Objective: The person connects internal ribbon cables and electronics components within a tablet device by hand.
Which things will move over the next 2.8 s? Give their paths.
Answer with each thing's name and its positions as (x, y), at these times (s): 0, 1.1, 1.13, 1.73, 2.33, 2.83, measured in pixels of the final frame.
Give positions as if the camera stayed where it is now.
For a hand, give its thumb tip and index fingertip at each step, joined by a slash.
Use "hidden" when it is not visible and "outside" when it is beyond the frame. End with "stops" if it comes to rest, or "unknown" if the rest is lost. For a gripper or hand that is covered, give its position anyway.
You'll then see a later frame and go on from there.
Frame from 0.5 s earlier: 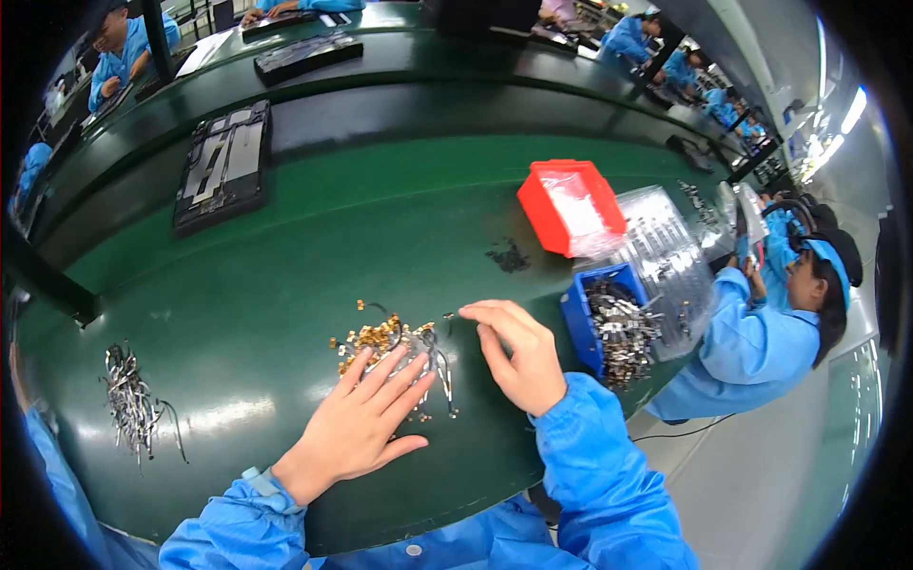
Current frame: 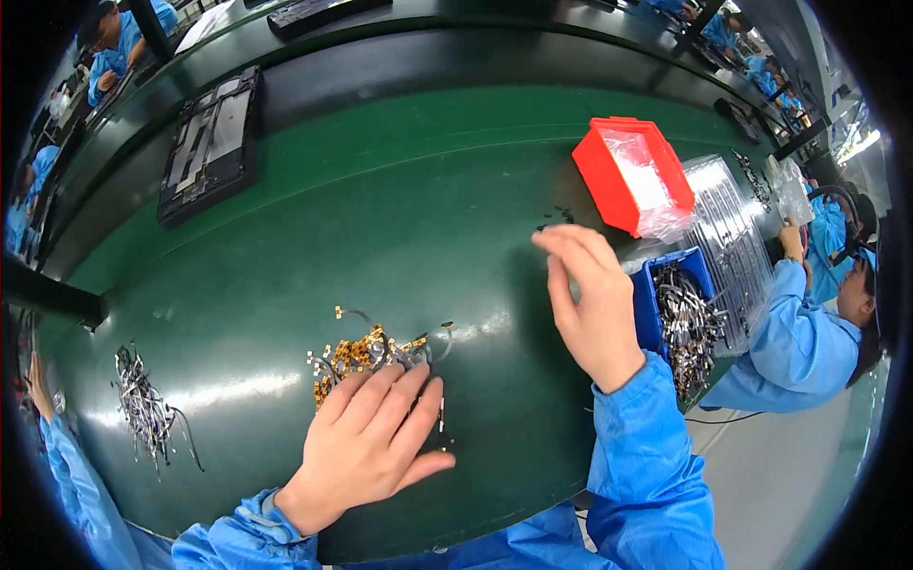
left hand: (449, 458)/(434, 385) (460, 461)/(450, 400) (460, 461)/(450, 402) (458, 457)/(447, 401) (462, 464)/(452, 409) (464, 469)/(453, 409)
right hand: (553, 269)/(543, 242) (547, 302)/(542, 286) (547, 303)/(543, 288) (541, 308)/(536, 292) (524, 315)/(531, 308) (525, 328)/(523, 317)

